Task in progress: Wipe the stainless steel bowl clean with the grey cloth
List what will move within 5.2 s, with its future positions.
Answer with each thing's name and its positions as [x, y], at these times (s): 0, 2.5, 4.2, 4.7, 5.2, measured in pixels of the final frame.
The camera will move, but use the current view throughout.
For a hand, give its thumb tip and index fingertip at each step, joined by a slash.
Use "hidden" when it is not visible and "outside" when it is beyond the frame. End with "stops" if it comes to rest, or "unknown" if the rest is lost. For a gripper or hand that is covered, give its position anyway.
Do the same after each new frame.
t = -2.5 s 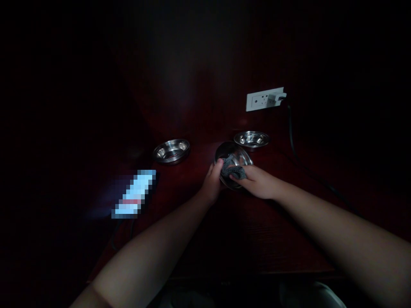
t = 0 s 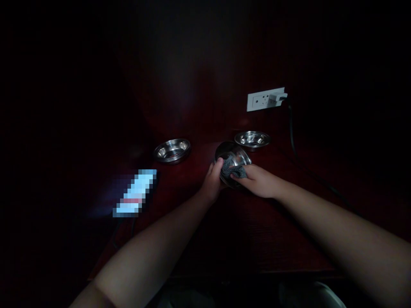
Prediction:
right hand: [231, 176]/[232, 183] [238, 173]/[238, 180] [231, 175]/[228, 182] [240, 176]/[226, 170] [241, 175]/[247, 177]

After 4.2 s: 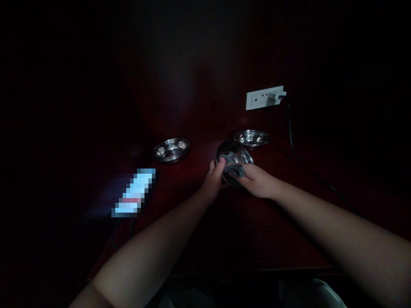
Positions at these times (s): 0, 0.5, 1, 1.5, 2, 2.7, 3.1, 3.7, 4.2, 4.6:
stainless steel bowl: [234, 163] [236, 164] [235, 165] [235, 165] [236, 168] [234, 164] [235, 164] [233, 164] [232, 164] [226, 161]
left hand: [223, 157]/[226, 158] [234, 168]/[231, 160] [229, 171]/[228, 162] [222, 157]/[226, 158] [228, 159]/[234, 158] [227, 160]/[228, 157] [227, 160]/[229, 158] [225, 158]/[227, 157] [222, 157]/[225, 156] [216, 156]/[219, 155]
right hand: [230, 175]/[227, 181] [239, 175]/[226, 170] [241, 174]/[246, 176] [238, 181]/[236, 183] [245, 177]/[226, 165] [243, 175]/[243, 172] [241, 176]/[243, 177] [241, 180]/[221, 171] [245, 178]/[228, 172] [236, 182]/[227, 182]

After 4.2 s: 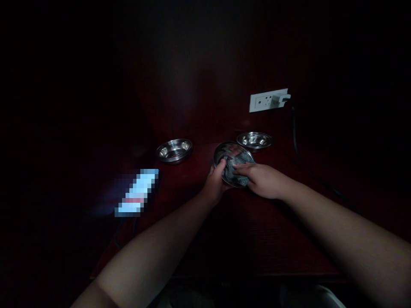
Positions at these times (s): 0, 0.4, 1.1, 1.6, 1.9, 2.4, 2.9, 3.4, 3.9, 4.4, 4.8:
grey cloth: [236, 169] [234, 172] [238, 167] [237, 172] [236, 173] [240, 163] [242, 163] [243, 164] [236, 170] stops
left hand: [225, 158]/[228, 157] [219, 157]/[221, 156] [227, 158]/[227, 157] [226, 158]/[227, 158] [225, 158]/[230, 159] [229, 159]/[234, 160] [230, 161]/[235, 160] [230, 160]/[234, 160] [223, 157]/[230, 158] [222, 157]/[234, 160] [217, 156]/[230, 157]
right hand: [248, 180]/[231, 174] [239, 183]/[230, 183] [240, 177]/[232, 169] [238, 176]/[241, 182] [234, 179]/[234, 187] [241, 176]/[229, 166] [240, 172]/[236, 163] [240, 171]/[239, 174] [235, 178]/[235, 183] [241, 180]/[237, 183] [243, 180]/[231, 178]

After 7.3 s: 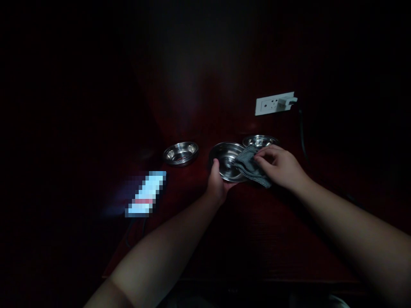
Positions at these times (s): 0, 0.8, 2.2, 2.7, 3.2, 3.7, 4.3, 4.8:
stainless steel bowl: [231, 163] [240, 164] [239, 164] [240, 165] [241, 166] [244, 170] [250, 175] [249, 177]
grey cloth: [251, 165] [263, 169] [260, 171] [261, 171] [262, 172] [263, 173] stops
left hand: [216, 158]/[229, 158] [227, 159]/[232, 158] [233, 163]/[227, 155] [237, 167]/[230, 157] [238, 171]/[231, 160] [241, 174]/[238, 164] [246, 179]/[243, 166] [241, 173]/[242, 168]

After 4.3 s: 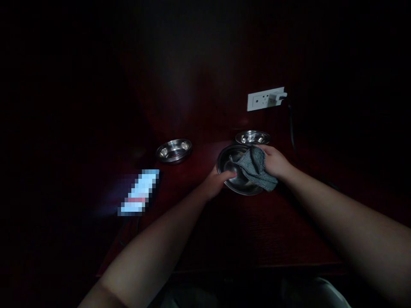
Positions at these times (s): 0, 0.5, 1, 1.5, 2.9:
stainless steel bowl: [242, 169] [242, 171] [236, 160] [236, 162] [240, 171]
left hand: [238, 174]/[235, 161] [233, 168]/[235, 163] [225, 159]/[223, 150] [231, 162]/[223, 151] [231, 168]/[231, 156]
right hand: [250, 148]/[247, 156] [250, 149]/[247, 158] [249, 149]/[248, 152] [247, 153]/[245, 156] [246, 157]/[245, 161]

